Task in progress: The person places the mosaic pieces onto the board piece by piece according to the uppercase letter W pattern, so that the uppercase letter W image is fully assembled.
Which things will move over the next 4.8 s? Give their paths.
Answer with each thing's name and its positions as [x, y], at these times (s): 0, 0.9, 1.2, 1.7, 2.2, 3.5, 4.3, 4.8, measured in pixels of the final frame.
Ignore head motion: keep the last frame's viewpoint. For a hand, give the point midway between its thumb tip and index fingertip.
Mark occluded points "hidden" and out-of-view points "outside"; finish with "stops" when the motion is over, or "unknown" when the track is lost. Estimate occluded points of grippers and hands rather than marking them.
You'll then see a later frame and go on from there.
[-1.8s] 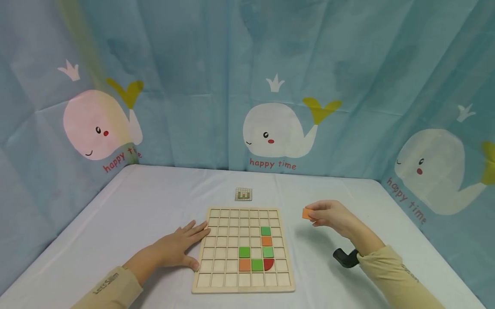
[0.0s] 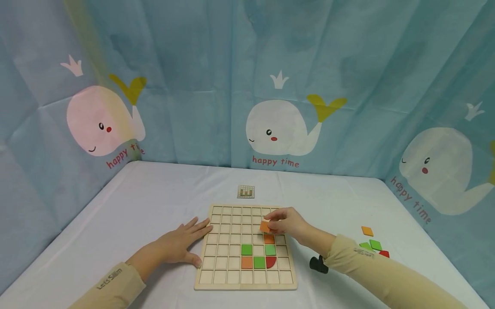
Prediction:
salmon-orange square tile: [265, 227] [250, 236] [247, 238] stops
right hand: [262, 224] [246, 233] [243, 235] [242, 238] [245, 235] [309, 215] [338, 211] [351, 221]

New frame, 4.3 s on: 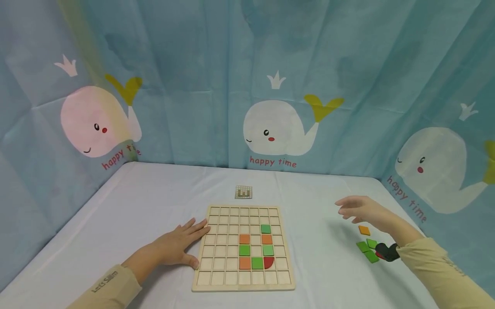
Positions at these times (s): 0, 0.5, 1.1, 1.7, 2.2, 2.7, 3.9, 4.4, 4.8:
bright orange square tile: [364, 230] [364, 230] [364, 230] [365, 230] [365, 230] [367, 230] [349, 217] [327, 215] [302, 215]
right hand: [335, 211] [348, 221] [363, 225] [363, 232] [364, 233] [366, 232] [347, 219] [324, 214] [300, 215]

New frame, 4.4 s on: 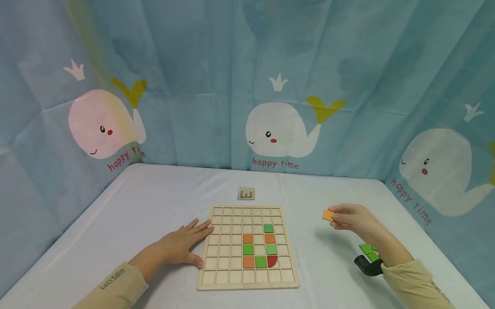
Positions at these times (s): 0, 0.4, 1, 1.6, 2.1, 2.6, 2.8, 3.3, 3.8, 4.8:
bright orange square tile: [328, 215] [304, 216] [278, 223] [267, 230] [256, 234] [242, 236] [238, 235] [230, 237] [226, 238] [225, 239]
right hand: [327, 215] [302, 216] [275, 223] [261, 230] [251, 235] [236, 236] [232, 236] [224, 238] [222, 239] [226, 232]

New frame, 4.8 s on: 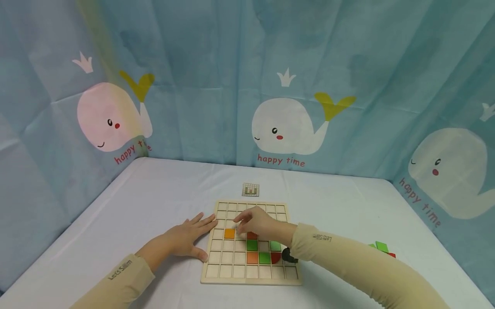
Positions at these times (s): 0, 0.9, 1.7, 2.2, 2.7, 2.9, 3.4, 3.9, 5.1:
green square tile: [381, 246] [381, 246] [381, 246] [381, 246] [381, 246] [382, 247] [381, 244] [380, 244] [368, 229]
right hand: [230, 228] [293, 216] [338, 214] [361, 234] [378, 249] [379, 251] [378, 248] [379, 249] [364, 232]

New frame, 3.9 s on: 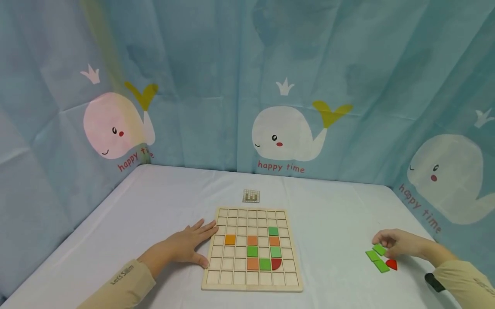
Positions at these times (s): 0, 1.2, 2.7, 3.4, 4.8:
green square tile: [380, 249] [366, 233] [312, 224] [290, 230] [263, 248]
right hand: [379, 255] [364, 237] [307, 223] [287, 229] [259, 247]

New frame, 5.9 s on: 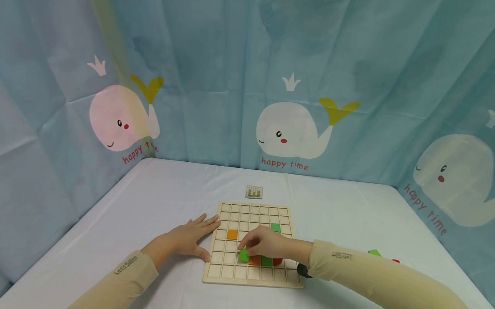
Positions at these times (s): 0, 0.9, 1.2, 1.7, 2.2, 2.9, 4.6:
right hand: [237, 255] [234, 258] [235, 254] [263, 237] [295, 229] [334, 216] unknown

